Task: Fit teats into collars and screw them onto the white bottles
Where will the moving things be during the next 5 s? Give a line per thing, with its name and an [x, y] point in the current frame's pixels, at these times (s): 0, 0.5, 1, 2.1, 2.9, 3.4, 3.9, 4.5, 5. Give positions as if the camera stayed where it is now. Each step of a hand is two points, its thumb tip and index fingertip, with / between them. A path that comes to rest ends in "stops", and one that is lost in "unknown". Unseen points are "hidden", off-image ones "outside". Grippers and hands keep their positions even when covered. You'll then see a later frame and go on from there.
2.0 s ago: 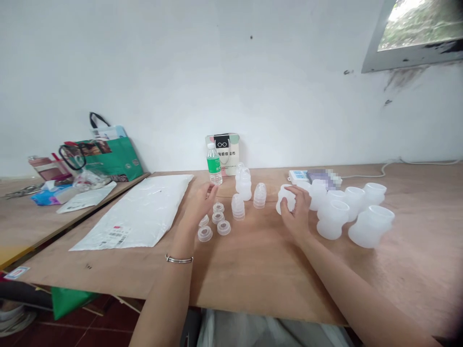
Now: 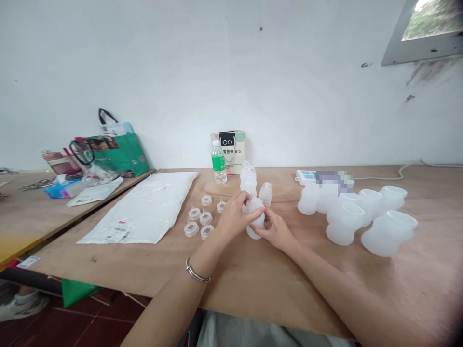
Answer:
white bottle: [255, 220] [259, 221] hidden [269, 226] [266, 223] [273, 231] [282, 239] [281, 233] [278, 229]
clear collar with teat: [253, 203] [259, 207] [264, 210] [270, 207] [265, 207] [269, 210] [272, 215] [280, 214] [278, 215]
left hand: [264, 209]/[253, 205] [271, 213]/[256, 205] [275, 224]/[267, 196] [271, 218]/[268, 203] [272, 214]/[259, 204] [274, 219]/[269, 206] [274, 221]/[277, 211] [268, 211]/[272, 204] [269, 212]/[273, 207]

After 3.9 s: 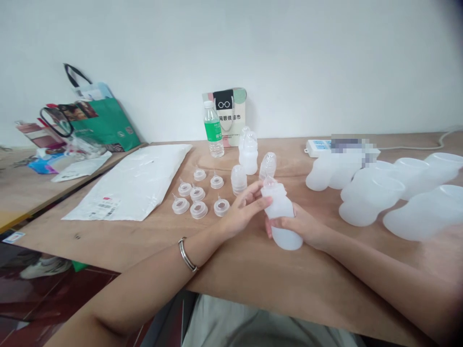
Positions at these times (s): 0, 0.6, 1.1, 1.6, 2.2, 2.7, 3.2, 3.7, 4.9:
white bottle: [283, 220] [284, 214] [280, 211] [279, 214] [278, 217] [280, 218] [279, 219] [284, 220] [278, 217]
left hand: [275, 199]/[279, 187] [267, 186]/[274, 178] [269, 188]/[274, 181] [278, 194]/[275, 180] [267, 188]/[274, 178] [271, 190]/[271, 191] [283, 198]/[281, 191] [281, 199]/[285, 192] [268, 190]/[267, 162]
right hand: [268, 224]/[268, 227] [270, 217]/[273, 208] [265, 214]/[270, 209] [263, 218]/[267, 210] [263, 223]/[265, 213] [267, 222]/[269, 215] [265, 225]/[269, 217] [273, 227]/[272, 228] [264, 216]/[265, 214]

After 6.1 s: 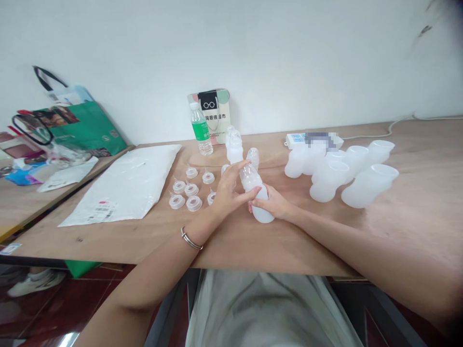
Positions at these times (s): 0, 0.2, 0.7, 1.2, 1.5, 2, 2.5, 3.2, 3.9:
white bottle: [260, 200] [260, 196] [269, 166] [265, 165] stops
clear collar with teat: [251, 180] [254, 176] [271, 154] [268, 150] stops
clear dome cap: [248, 173] [252, 169] [271, 148] [268, 143] stops
white bottle: [296, 162] [296, 162] [296, 162] [296, 162] [296, 162] [290, 164] [279, 181] [261, 197] [253, 190]
clear collar with teat: [212, 199] [212, 199] [212, 199] [212, 199] [212, 199] [212, 199] [215, 199] [238, 191] [243, 178]
left hand: [259, 188]/[252, 162] [258, 185]/[251, 155] [265, 199]/[264, 171] [263, 198]/[267, 179] [245, 175]/[250, 171] [213, 162]/[217, 153] [230, 196]/[214, 193] [244, 193]/[238, 187] [247, 182]/[247, 167]
right hand: [247, 201]/[249, 195] [250, 195]/[250, 179] [260, 176]/[269, 162] [269, 178]/[273, 165] [275, 170]/[275, 160] [292, 162]/[290, 152] [275, 174]/[278, 169] [255, 198]/[264, 176] [247, 203]/[248, 184]

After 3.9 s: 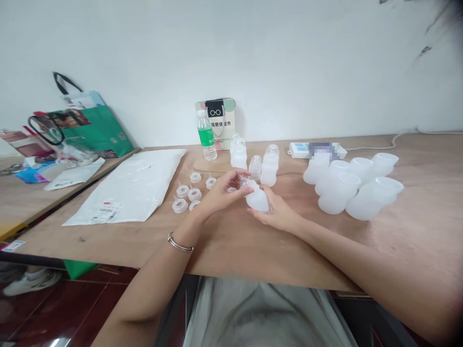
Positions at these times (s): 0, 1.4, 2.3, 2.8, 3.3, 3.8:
white bottle: [258, 199] [259, 200] [260, 202] [265, 207] [259, 202] [268, 219]
clear collar with teat: [248, 186] [247, 189] [249, 191] [258, 197] [249, 192] [252, 194]
left hand: [252, 189]/[252, 175] [253, 200]/[251, 173] [252, 201]/[255, 181] [249, 193]/[253, 178] [258, 202]/[253, 190] [257, 204]/[264, 195]
right hand: [250, 210]/[251, 191] [250, 213]/[254, 198] [250, 215]/[252, 197] [254, 221]/[254, 196] [250, 215]/[253, 197] [258, 226]/[256, 214]

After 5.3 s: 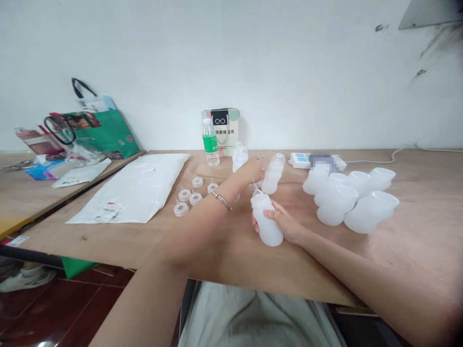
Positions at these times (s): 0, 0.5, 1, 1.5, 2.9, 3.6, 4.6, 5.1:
white bottle: [268, 222] [269, 219] [266, 221] [266, 220] [265, 216] [258, 194] [262, 184] [262, 184]
clear collar with teat: [260, 200] [261, 198] [257, 202] [255, 200] [260, 196] [259, 181] [263, 176] [263, 176]
clear dome cap: [258, 172] [245, 157] [247, 186] [250, 193] [258, 191] [259, 175] [264, 170] [264, 170]
left hand: [263, 170]/[266, 165] [248, 154]/[249, 146] [241, 181]/[247, 172] [250, 196]/[256, 182] [258, 204]/[261, 176] [255, 202]/[253, 181] [220, 173]/[227, 168] [217, 189]/[215, 183]
right hand: [260, 211]/[255, 205] [261, 203]/[257, 203] [253, 212]/[253, 204] [250, 216]/[253, 199] [251, 213]/[255, 196] [257, 205]/[263, 196] [285, 186]/[277, 187] [333, 193]/[348, 189]

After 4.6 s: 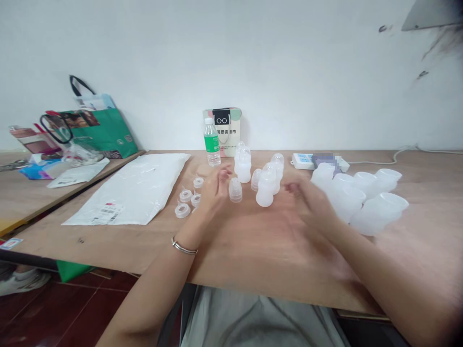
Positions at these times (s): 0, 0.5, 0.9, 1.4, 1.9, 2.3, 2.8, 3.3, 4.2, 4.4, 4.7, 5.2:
white bottle: [347, 202] [338, 208] [317, 207] [269, 210] [266, 210] [267, 211] [268, 210] [273, 208] [271, 207] [270, 210] [281, 209] [272, 206]
clear collar with teat: [216, 189] [216, 189] [216, 190] [216, 191] [226, 177] [247, 195] [247, 195] [248, 195] [253, 195] [250, 198] [263, 198] [254, 192]
left hand: [224, 173]/[230, 168] [219, 189]/[217, 183] [216, 192]/[216, 186] [216, 193]/[217, 187] [239, 181]/[233, 170] [254, 205]/[255, 191] [255, 207]/[253, 192] [255, 207]/[255, 189] [256, 215]/[259, 182] [260, 215]/[260, 181] [251, 190]/[253, 176] [254, 202]/[258, 183]
right hand: [292, 187]/[283, 188] [340, 194]/[356, 190] [324, 198]/[330, 197] [267, 215]/[264, 198] [261, 220]/[261, 205] [261, 219]/[260, 203] [264, 221]/[267, 202] [265, 218]/[267, 198] [264, 219]/[266, 200] [264, 223]/[264, 203] [273, 223]/[276, 201] [265, 216]/[267, 200]

